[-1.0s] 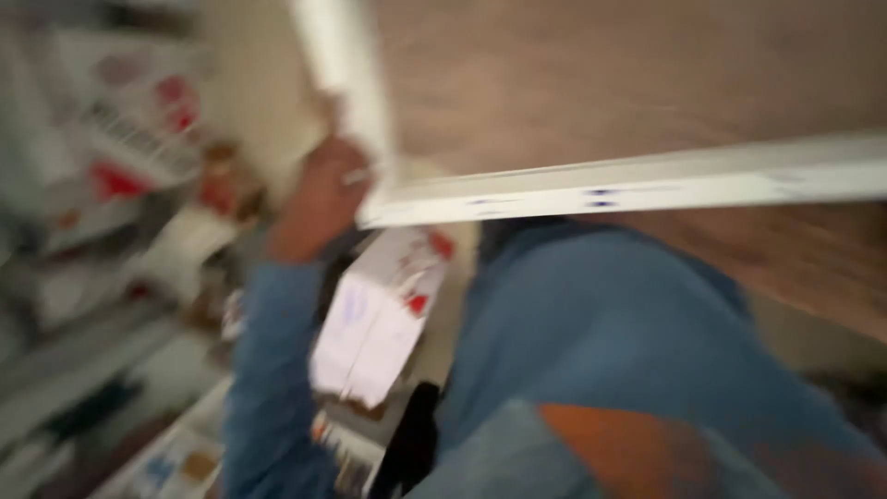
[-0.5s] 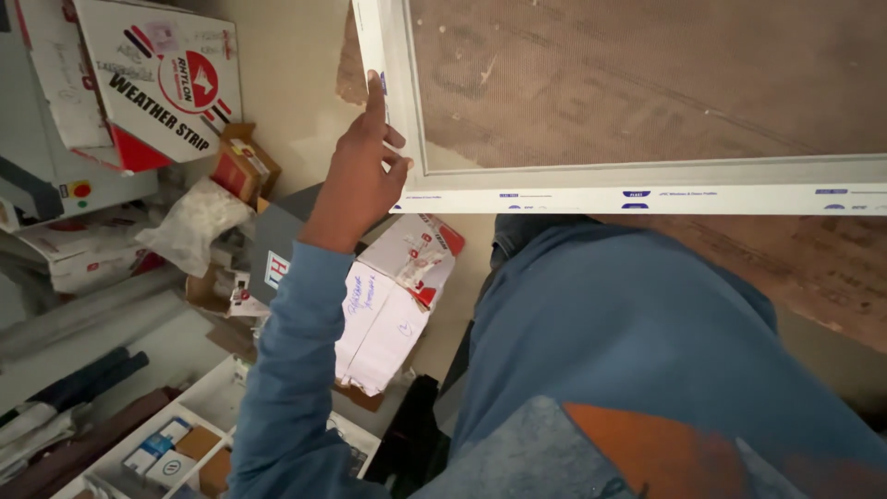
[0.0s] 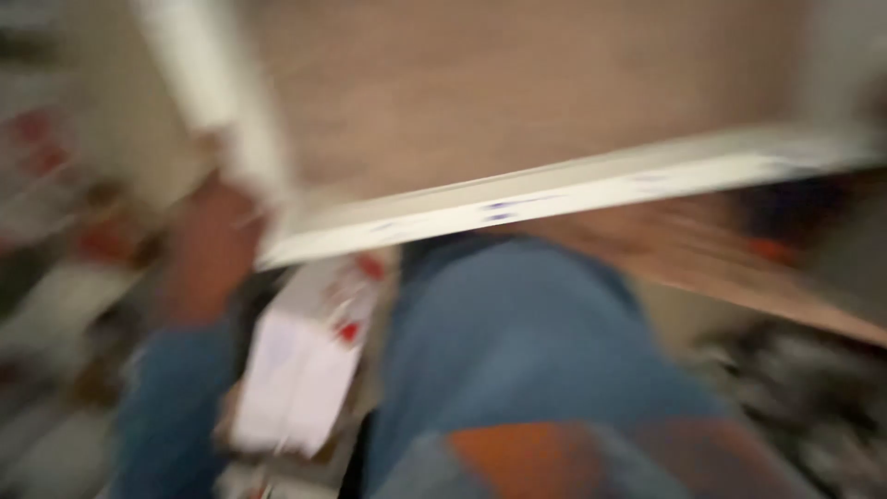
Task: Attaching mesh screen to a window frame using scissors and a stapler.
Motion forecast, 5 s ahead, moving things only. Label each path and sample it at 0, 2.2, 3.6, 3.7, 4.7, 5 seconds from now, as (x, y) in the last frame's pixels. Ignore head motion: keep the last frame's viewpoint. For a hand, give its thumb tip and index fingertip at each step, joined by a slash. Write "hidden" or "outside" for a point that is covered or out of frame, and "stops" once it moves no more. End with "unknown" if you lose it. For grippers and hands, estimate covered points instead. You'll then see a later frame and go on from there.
white window frame: (520, 62) (478, 60) (483, 77) stops
grey mesh screen sheet: (513, 83) (460, 61) (490, 78) (482, 83) (472, 96) (473, 94)
blue-handled scissors: hidden hidden (797, 185) (778, 182) (729, 273) (714, 286)
left hand: (263, 218)/(250, 211) (267, 310)/(264, 272) (612, 231)/(611, 210) (613, 234)/(616, 219) (617, 254)/(621, 230) (616, 249)/(625, 232)

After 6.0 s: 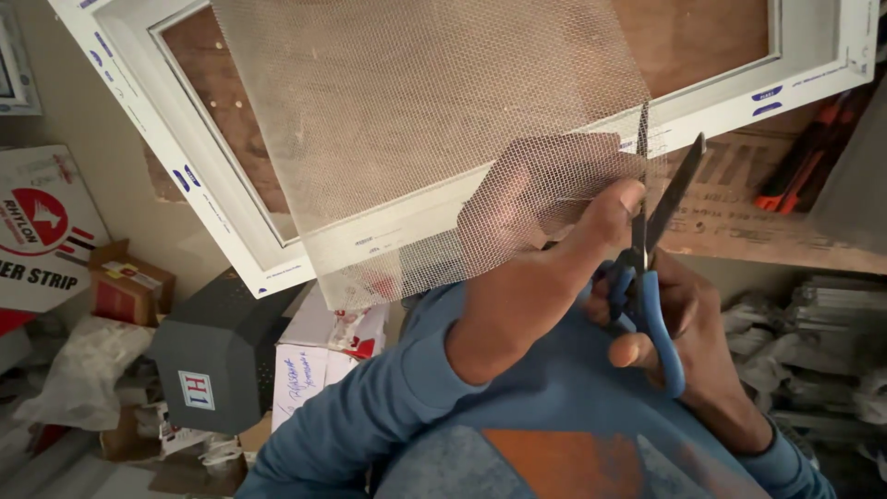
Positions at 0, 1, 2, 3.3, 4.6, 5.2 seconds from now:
grey mesh screen sheet: (437, 104) (435, 109) (433, 113) (419, 112) (422, 108) (428, 106)
blue-handled scissors: (643, 261) (629, 249) (627, 246) (616, 232) stops
left hand: (627, 228)/(635, 203) (597, 223)/(616, 185) (613, 213)/(612, 202) (595, 224)/(605, 212) (577, 197)/(580, 178) (583, 202)/(587, 184)
right hand: (630, 350)/(612, 272) (611, 351)/(605, 278) (605, 342)/(598, 269) (589, 317)/(586, 260) (582, 313)/(590, 273) (579, 303)/(589, 269)

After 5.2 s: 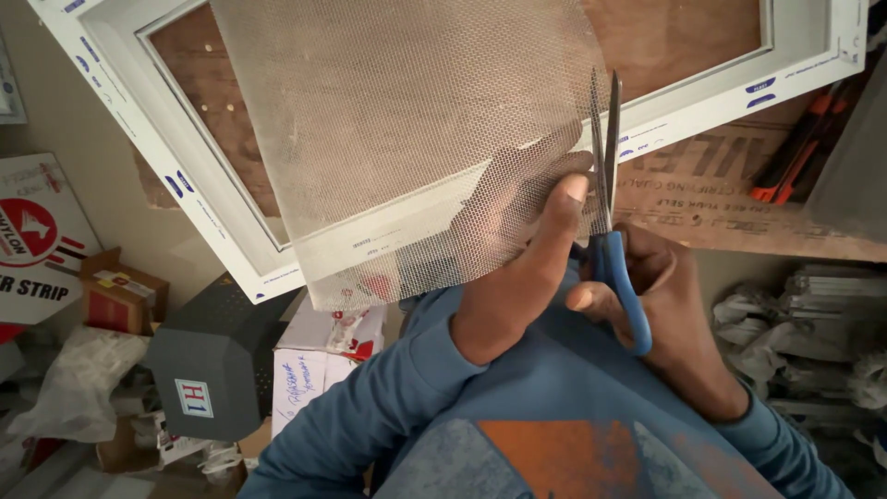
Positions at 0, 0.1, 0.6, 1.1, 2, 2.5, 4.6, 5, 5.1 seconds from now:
grey mesh screen sheet: (413, 104) (413, 103) (405, 105) (406, 103) (417, 98) (421, 96) hidden hidden (504, 84)
blue-handled scissors: (607, 219) (606, 218) (598, 205) (600, 207) (607, 195) (603, 182) (598, 189) (626, 192) (616, 193)
left hand: (574, 197)/(577, 178) (573, 197)/(576, 177) (570, 201)/(578, 185) (574, 214)/(571, 181) (574, 210)/(583, 191) (571, 222)/(575, 213) unknown
right hand: (574, 298)/(582, 264) (575, 294)/(585, 262) (581, 290)/(572, 244) (571, 292)/(585, 262) (578, 279)/(572, 237) (580, 265)/(577, 228) (564, 268)/(591, 236) (617, 281)/(568, 212) (606, 282)/(565, 223)

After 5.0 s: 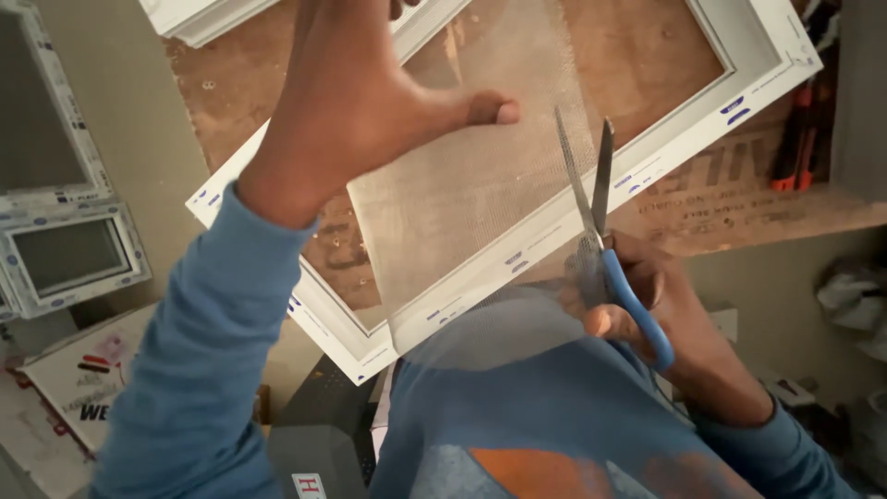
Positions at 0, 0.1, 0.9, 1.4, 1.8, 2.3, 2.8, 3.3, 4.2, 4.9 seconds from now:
grey mesh screen sheet: hidden (478, 185) (473, 193) (453, 199) (449, 201) (446, 199) (420, 213) (429, 225) (424, 223) (414, 230)
blue-handled scissors: (599, 243) (594, 243) (596, 255) (585, 258) (585, 254) (587, 255) (577, 283) (570, 280) (576, 286) (564, 290)
right hand: (597, 322)/(564, 261) (593, 323)/(564, 270) (589, 332)/(604, 316) (579, 338)/(579, 312) (577, 332)/(567, 291) (567, 334)/(586, 316) (550, 353)/(601, 340) (564, 373)/(561, 304) (565, 368)/(584, 338) (552, 377)/(568, 332)

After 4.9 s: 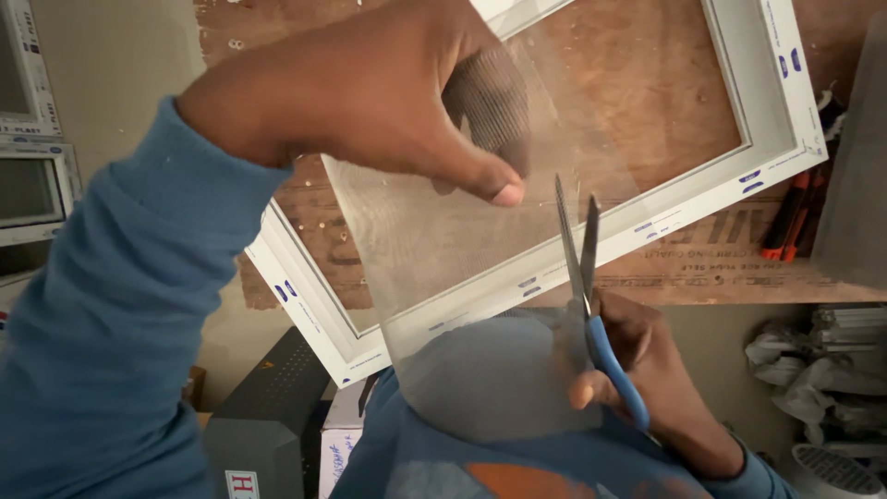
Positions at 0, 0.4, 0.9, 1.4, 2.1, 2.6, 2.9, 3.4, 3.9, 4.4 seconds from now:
grey mesh screen sheet: (474, 233) (482, 236) (485, 237) (524, 229) (504, 202) (493, 224) (482, 227) (477, 231) stops
blue-handled scissors: (586, 306) (591, 295) (584, 295) (590, 332) (583, 306) (560, 281) (572, 276) (574, 277) (573, 286) (580, 288)
left hand: (503, 200)/(489, 156) (510, 207)/(508, 163) (499, 211)/(504, 160) (598, 283)/(604, 227) (569, 271)/(565, 243) (493, 144)/(482, 2) (499, 181)/(492, 97) (498, 184)/(500, 152) (499, 188)/(496, 160) (495, 197)/(478, 163)
right hand: (573, 393)/(581, 348) (599, 397)/(554, 292) (588, 395)/(582, 328) (543, 354)/(600, 291) (552, 343)/(599, 305) (554, 356)/(573, 322) (561, 354)/(565, 310) (586, 373)/(549, 305) (583, 382)/(571, 335) (567, 373)/(595, 340)

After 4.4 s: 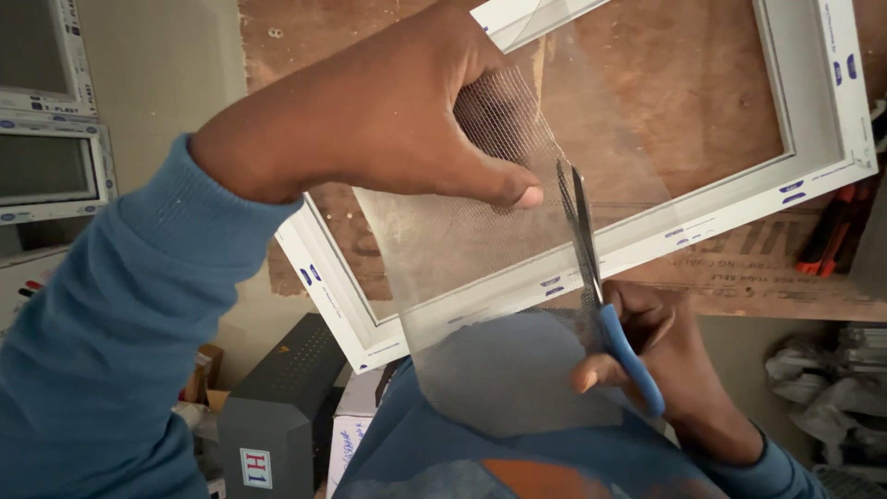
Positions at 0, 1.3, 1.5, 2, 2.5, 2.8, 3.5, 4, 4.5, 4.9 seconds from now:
blue-handled scissors: (599, 294) (594, 288) (593, 286) (598, 286) (601, 282) (606, 281) (603, 284) (609, 275) (610, 270) (609, 268)
left hand: (518, 201)/(502, 166) (517, 217)/(492, 178) (526, 222)/(527, 188) (524, 217)/(525, 186) (520, 216)/(502, 178) (533, 221)/(520, 189) (542, 239)/(501, 186) (540, 224)/(505, 179) (536, 215)/(497, 173) (538, 219)/(507, 175)
right hand: (581, 379)/(610, 348) (611, 399)/(556, 275) (614, 395)/(571, 300) (613, 393)/(593, 334) (592, 375)/(622, 335) (593, 371)/(625, 330) (618, 399)/(560, 267) (621, 398)/(591, 305) (607, 374)/(622, 312) (595, 361)/(628, 322)

